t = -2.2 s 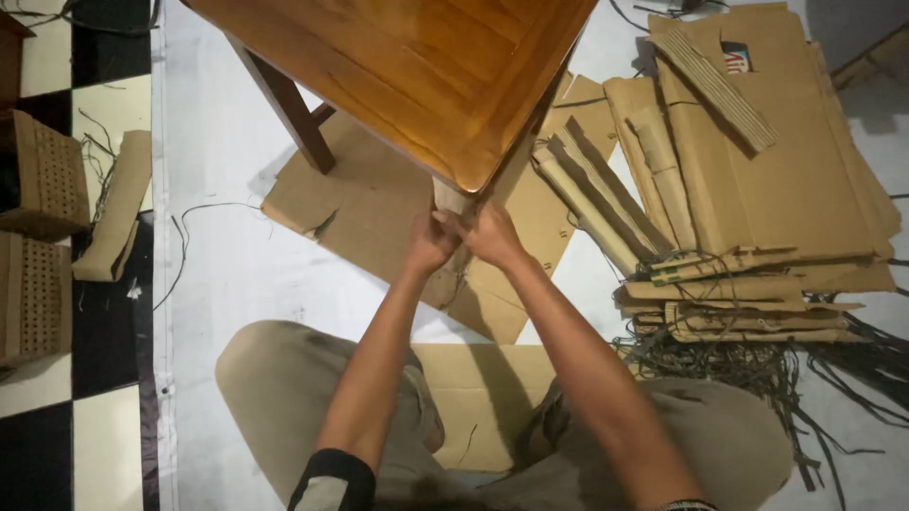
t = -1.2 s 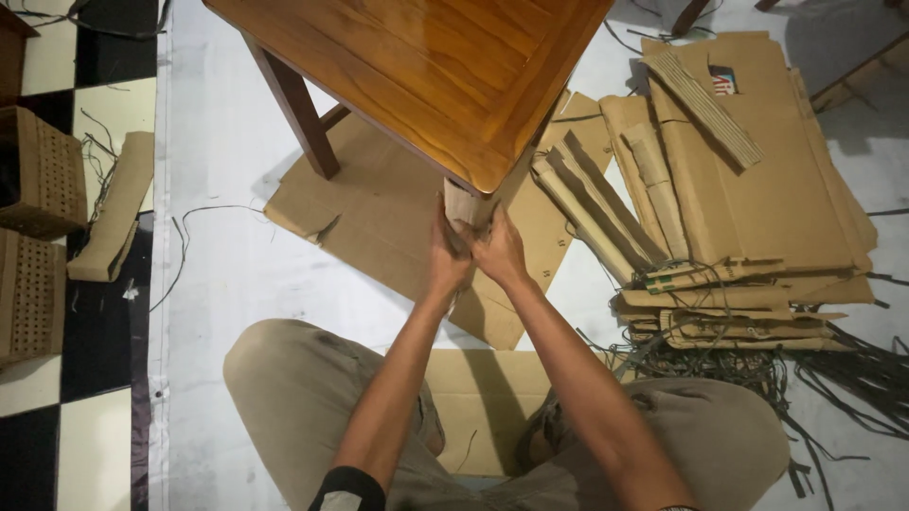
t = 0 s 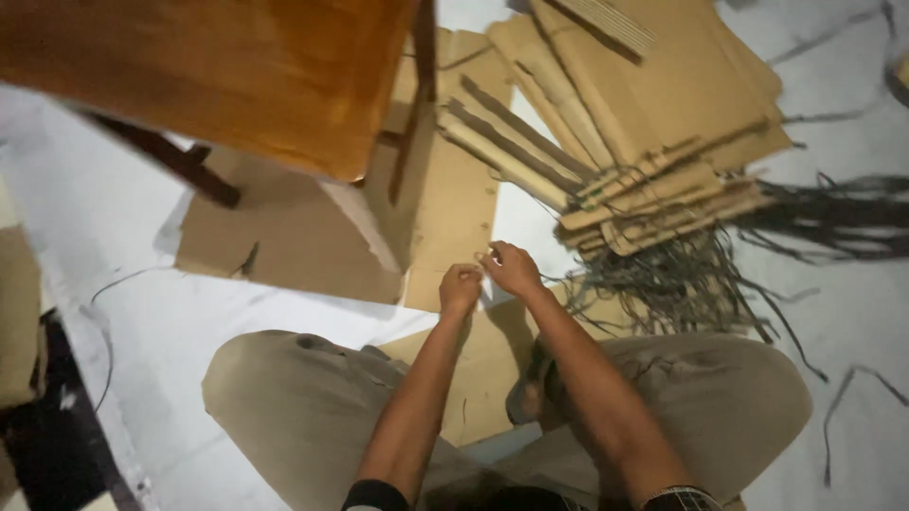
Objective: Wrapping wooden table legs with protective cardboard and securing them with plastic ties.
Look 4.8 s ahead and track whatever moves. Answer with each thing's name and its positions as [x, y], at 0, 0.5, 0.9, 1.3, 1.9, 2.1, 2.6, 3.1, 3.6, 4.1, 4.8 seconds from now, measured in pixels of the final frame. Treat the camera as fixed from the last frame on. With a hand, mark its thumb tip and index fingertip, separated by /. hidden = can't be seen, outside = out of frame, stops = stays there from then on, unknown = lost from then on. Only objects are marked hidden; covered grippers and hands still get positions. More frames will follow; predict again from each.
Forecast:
cardboard leg sleeve: [364, 224] [364, 224] [364, 224] [364, 224] [364, 224] [364, 224] [364, 210] stops
black plastic tie: hidden hidden [594, 260] [581, 258] [498, 240] [490, 229] [389, 194] [415, 176] [391, 199] [389, 193] [367, 197]
left hand: [478, 271]/[474, 270] [538, 288]/[535, 285] [531, 292]/[527, 289] [525, 274]/[522, 271] [479, 233]/[480, 230] [441, 235]/[436, 231] [373, 206]/[312, 184] [366, 200]/[317, 181] [368, 202]/[324, 186] [358, 204]/[340, 178] [340, 209]/[343, 204]
right hand: [478, 256]/[491, 245] [591, 271]/[598, 270] [595, 255]/[604, 243] [577, 241]/[579, 234] [502, 246]/[498, 241] [493, 220]/[492, 224] [378, 201]/[376, 181] [395, 152]/[390, 138] [375, 174]/[363, 165] [350, 208]/[348, 164] [351, 203]/[341, 165]

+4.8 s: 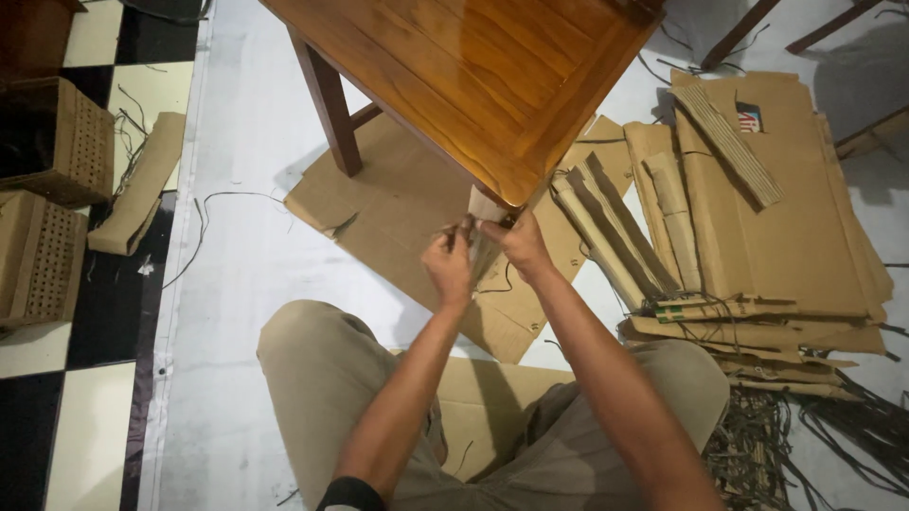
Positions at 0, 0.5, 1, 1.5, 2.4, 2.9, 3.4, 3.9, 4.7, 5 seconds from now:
black plastic tie: [491, 227] [485, 232] [482, 240] [484, 244] [480, 233] [483, 236] [481, 232] stops
left hand: [464, 226]/[466, 223] [481, 245]/[482, 243] [482, 245]/[483, 243] [488, 251]/[488, 251] [476, 248]/[475, 241] [490, 256]/[487, 248] [473, 235]/[475, 237] [474, 234]/[480, 236] [480, 248]/[477, 238] [467, 239]/[465, 233]
right hand: [478, 226]/[483, 191] [495, 231]/[511, 228] [497, 251]/[499, 247] [486, 275]/[486, 273] [488, 240]/[486, 239] [494, 249]/[490, 237] [488, 242]/[489, 237] [494, 240]/[497, 240] [491, 245]/[491, 236] [502, 233]/[506, 228]

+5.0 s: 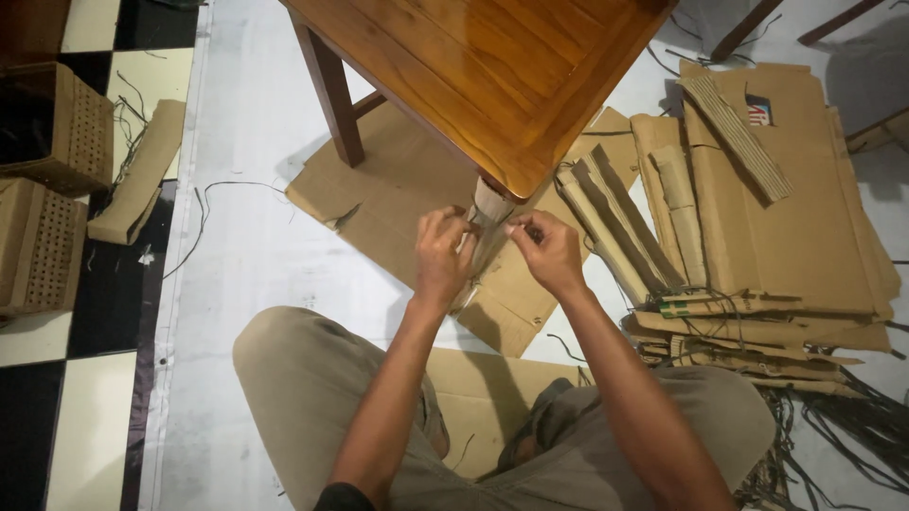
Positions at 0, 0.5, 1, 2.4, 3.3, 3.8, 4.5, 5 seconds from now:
left hand: [473, 234]/[471, 228] [476, 245]/[476, 239] [469, 237]/[467, 231] [486, 233]/[484, 222] [481, 231]/[480, 224] [482, 239]/[481, 231] [467, 222]/[466, 222] [488, 251]/[485, 243]
right hand: [510, 229]/[513, 224] [523, 221]/[527, 220] [516, 235]/[516, 238] [507, 236]/[508, 230] [501, 239]/[498, 233] [499, 236]/[495, 235] [524, 230]/[528, 228] [566, 229]/[564, 225]

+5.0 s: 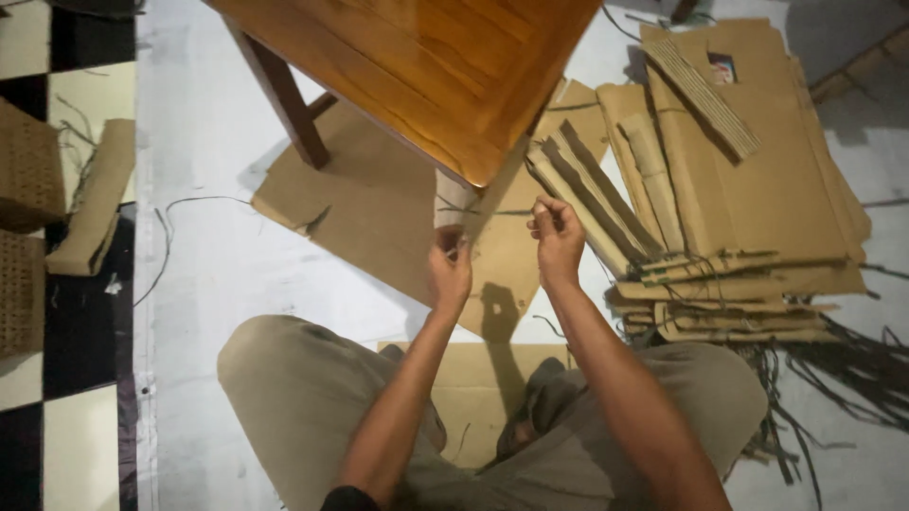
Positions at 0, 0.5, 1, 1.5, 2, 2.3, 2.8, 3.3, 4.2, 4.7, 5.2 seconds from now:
black plastic tie: hidden hidden [586, 329] [588, 276] [551, 281] [510, 268] [518, 258] [523, 248] [499, 210] [486, 252] [463, 247]
left hand: [465, 236]/[461, 229] [536, 302]/[533, 299] [546, 337]/[542, 332] [564, 291]/[566, 283] [540, 287]/[542, 280] [515, 282]/[507, 277] [518, 218]/[429, 206] [476, 221]/[446, 191] [471, 232]/[441, 198] [470, 231]/[433, 220] [457, 239]/[437, 232]
right hand: [540, 205]/[538, 201] [607, 269]/[604, 269] [579, 356]/[579, 348] [598, 276]/[590, 268] [568, 257]/[565, 259] [513, 270]/[508, 269] [518, 245]/[516, 249] [523, 228]/[518, 225] [491, 205]/[480, 199] [484, 237]/[483, 237] [462, 235]/[469, 240]

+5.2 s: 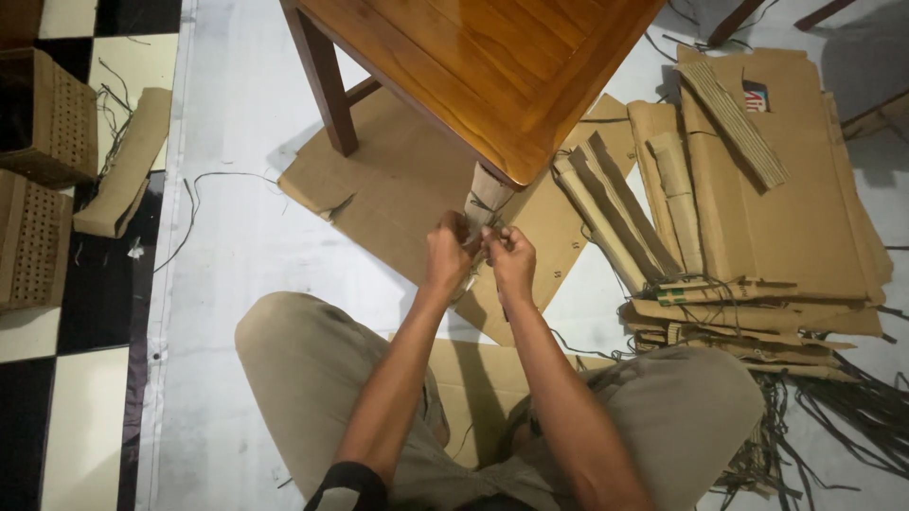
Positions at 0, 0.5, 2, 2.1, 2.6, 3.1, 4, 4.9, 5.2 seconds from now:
left hand: [481, 233]/[462, 224] [466, 242]/[463, 237] [461, 249]/[466, 243] [462, 249]/[465, 243] [467, 246]/[464, 240] [465, 230]/[476, 231] [474, 243]/[472, 237] [462, 252]/[463, 244] [467, 254]/[470, 239]
right hand: [487, 230]/[493, 236] [484, 230]/[489, 236] [483, 238]/[484, 235] [482, 240]/[485, 237] [484, 245]/[479, 234] [484, 240]/[484, 232] [483, 242]/[480, 236] [506, 232]/[509, 229] [503, 235]/[504, 237]

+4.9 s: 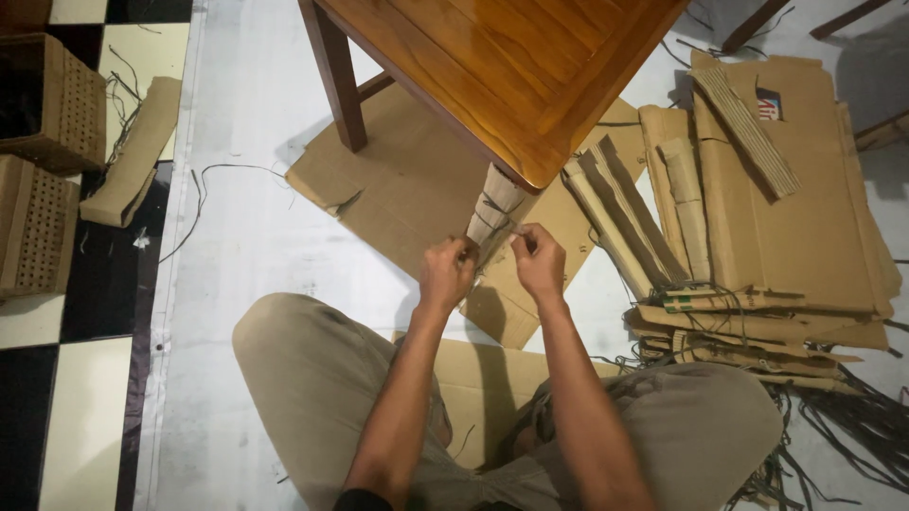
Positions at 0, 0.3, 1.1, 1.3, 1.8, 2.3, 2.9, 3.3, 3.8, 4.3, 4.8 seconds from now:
left hand: [469, 255]/[471, 247] [474, 257]/[478, 242] [485, 254]/[482, 246] [488, 249]/[483, 245] [477, 233]/[480, 235] [483, 230]/[479, 232] [485, 228]/[487, 234] [484, 226]/[487, 234] [484, 228]/[486, 235] [481, 231]/[480, 236] [479, 244]/[480, 238]
right hand: [514, 236]/[517, 233] [511, 239]/[511, 241] [498, 247]/[492, 236] [496, 246]/[493, 236] [495, 245]/[493, 235] [496, 244]/[498, 240] [494, 247]/[493, 239] [496, 245]/[504, 239] [497, 242]/[499, 236] [493, 246]/[493, 236] [492, 246]/[491, 241]

